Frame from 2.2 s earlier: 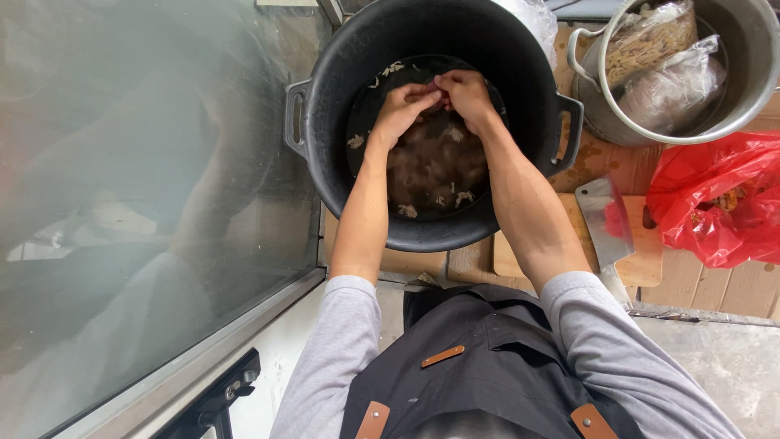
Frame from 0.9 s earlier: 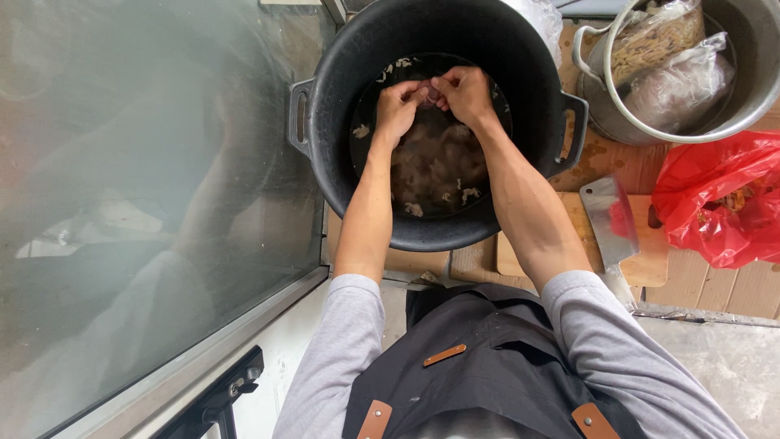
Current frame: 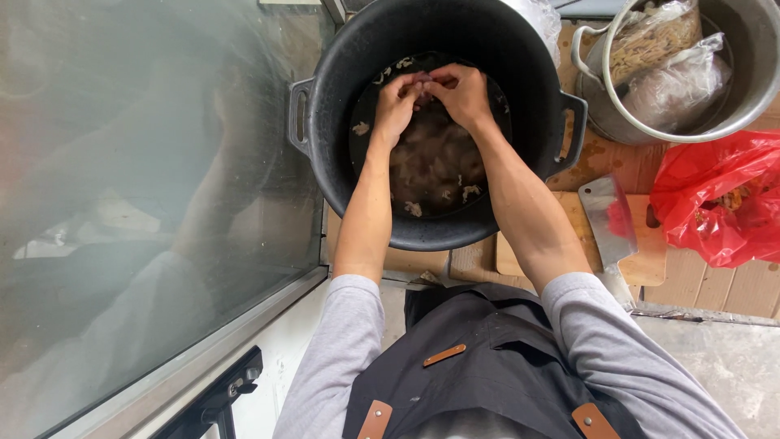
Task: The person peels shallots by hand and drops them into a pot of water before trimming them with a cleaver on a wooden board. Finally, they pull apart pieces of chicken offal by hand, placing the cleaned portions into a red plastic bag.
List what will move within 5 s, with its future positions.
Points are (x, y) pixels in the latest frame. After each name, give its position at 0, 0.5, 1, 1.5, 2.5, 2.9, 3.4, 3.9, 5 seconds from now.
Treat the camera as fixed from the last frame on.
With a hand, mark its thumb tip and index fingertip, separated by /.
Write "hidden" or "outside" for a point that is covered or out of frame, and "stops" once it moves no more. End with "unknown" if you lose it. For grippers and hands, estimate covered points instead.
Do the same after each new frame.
purplish chicken gizzard: (424, 88) (424, 87) (426, 90) (424, 97) (433, 77) (434, 90) (429, 91) (441, 87) (435, 88)
left hand: (420, 83)/(427, 75) (423, 82)/(430, 76) (423, 79)/(425, 79) (420, 81)/(427, 87) (396, 77)/(398, 84) (425, 83)/(436, 80) (424, 73)/(429, 76) (431, 85)/(432, 83) (427, 82)/(429, 74)
right hand: (427, 84)/(431, 74) (449, 69)/(451, 71) (440, 87)/(427, 79) (425, 93)/(427, 84) (439, 73)/(435, 74) (445, 78)/(438, 78) (435, 70)/(433, 76) (440, 76)/(452, 76) (428, 91)/(429, 88)

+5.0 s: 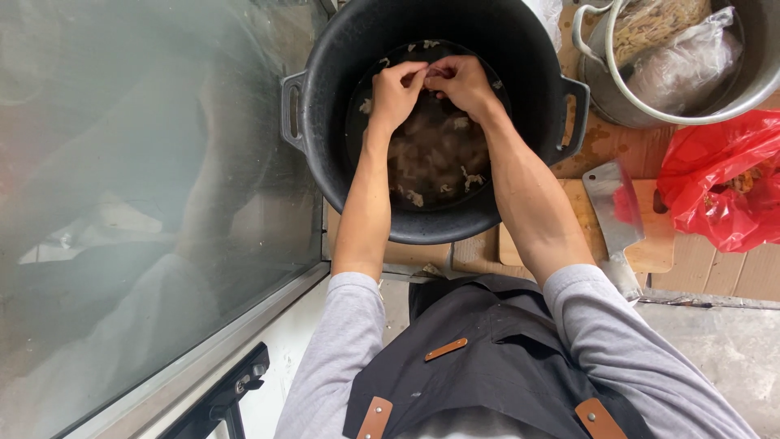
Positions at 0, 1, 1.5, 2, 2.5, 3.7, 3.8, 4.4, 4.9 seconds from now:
purplish chicken gizzard: (433, 76) (432, 63) (432, 68) (428, 70) (437, 74) (423, 83) (425, 77) (419, 81) (413, 87)
left hand: (424, 69)/(426, 60) (423, 60)/(423, 56) (419, 65)/(419, 65) (413, 60)/(411, 60) (415, 84)/(416, 69) (429, 83)/(430, 71) (422, 72)/(422, 58) (401, 71)/(409, 60) (411, 77)/(418, 75)
right hand: (425, 78)/(427, 75) (425, 64)/(425, 60) (425, 71)/(423, 63) (420, 69)/(417, 64) (435, 77)/(432, 70) (428, 79)/(432, 83) (431, 71)/(428, 75) (435, 70)/(423, 72) (447, 67)/(445, 80)

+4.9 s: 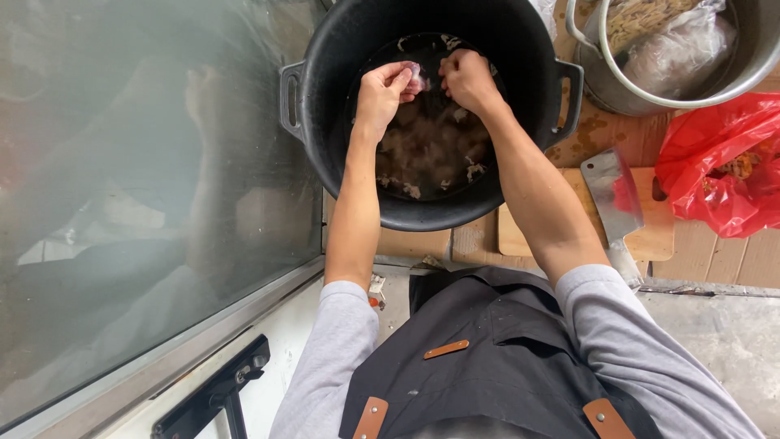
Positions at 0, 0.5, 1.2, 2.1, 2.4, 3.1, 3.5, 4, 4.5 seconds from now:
purplish chicken gizzard: (412, 79) (413, 82) (418, 81) (420, 68) (420, 73) (447, 82) (478, 106) (653, 134) outside
left hand: (409, 69)/(417, 67) (410, 72)/(419, 71) (408, 63)/(420, 65) (414, 66)/(419, 48) (411, 69)/(423, 53) (432, 84)/(437, 63) (482, 118)/(475, 87) (680, 151)/(682, 120) outside
right hand: (445, 59)/(443, 72) (416, 85)/(417, 65) (426, 74)/(427, 79) (430, 62)/(424, 75) (432, 54)/(425, 66) (468, 81)/(457, 78) (505, 105)/(495, 95) (715, 151)/(712, 124) outside

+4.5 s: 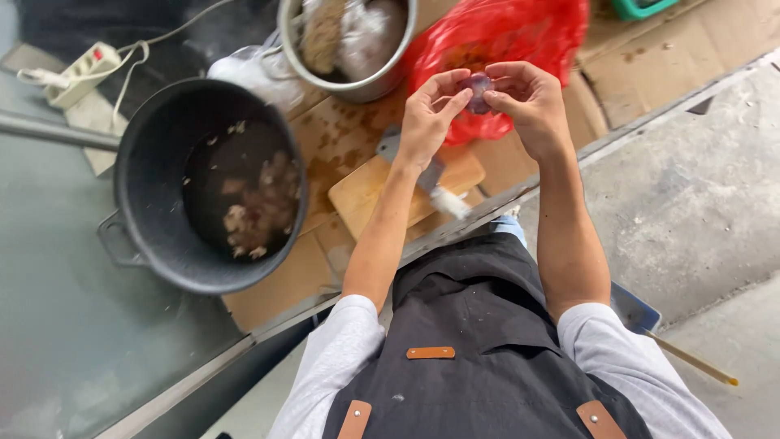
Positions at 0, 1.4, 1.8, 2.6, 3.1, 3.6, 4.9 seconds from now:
purplish chicken gizzard: (479, 93) (548, 8) (528, 24) stops
left hand: (466, 94)/(467, 73) (555, 11)/(548, 9) (476, 48)/(471, 46) (397, 145)/(390, 131) (463, 182)/(460, 172) (476, 178)/(475, 172) (318, 134)/(331, 117)
right hand: (489, 93)/(489, 72) outside (505, 7)/(485, 14) (414, 69)/(403, 67) (432, 55)/(421, 52) (449, 52)/(440, 48) (365, 98)/(356, 91)

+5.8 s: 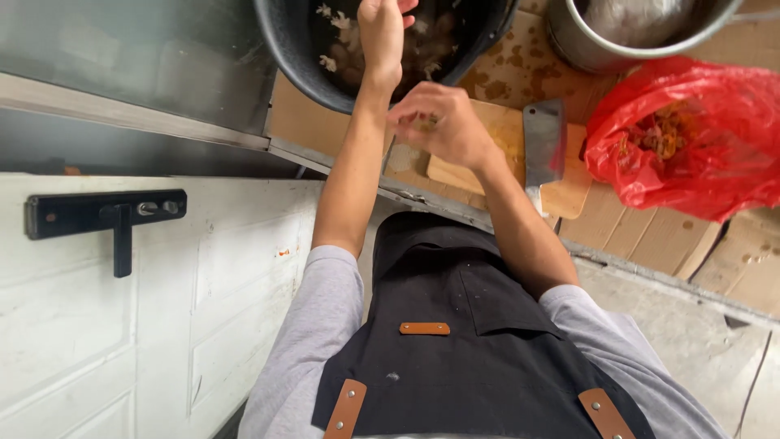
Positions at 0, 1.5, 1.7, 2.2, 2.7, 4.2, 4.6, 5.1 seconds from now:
left hand: outside outside outside outside outside (367, 60)/(367, 56) (377, 38)/(365, 51) (377, 40)/(375, 41)
right hand: (395, 127)/(389, 115) (324, 77)/(321, 66) (334, 51)/(335, 39) (329, 54)/(327, 43) (378, 24)/(379, 17) (419, 65)/(418, 48) (410, 44)/(408, 18) (401, 45)/(412, 31)

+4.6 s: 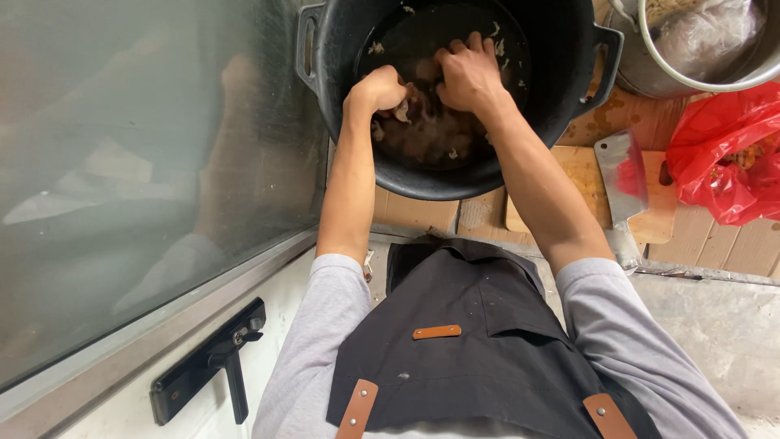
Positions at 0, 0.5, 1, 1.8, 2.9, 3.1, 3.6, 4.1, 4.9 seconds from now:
ragged pale piece of chicken offal: (403, 104) (413, 94) (417, 98) (426, 97) (432, 82) (435, 81) hidden hidden hidden
pink and tan piece of chicken offal: hidden hidden hidden (462, 92) (486, 85) (491, 77) (474, 81) (502, 79) (643, 155)
left hand: (413, 88)/(398, 100) (410, 87)/(404, 86) (426, 85)/(420, 101) (446, 81)/(445, 95) (436, 65)/(454, 70) (442, 83)/(447, 75) (462, 91)/(462, 61) (497, 79)/(502, 73) (645, 147)/(641, 141)
right hand: (447, 88)/(442, 60) (435, 87)/(444, 71) (450, 89)/(449, 81) (446, 105)/(455, 100) (492, 66)/(473, 73) (499, 58)/(487, 48) (477, 83)/(484, 62) (510, 84)/(520, 64) (739, 120)/(674, 116)

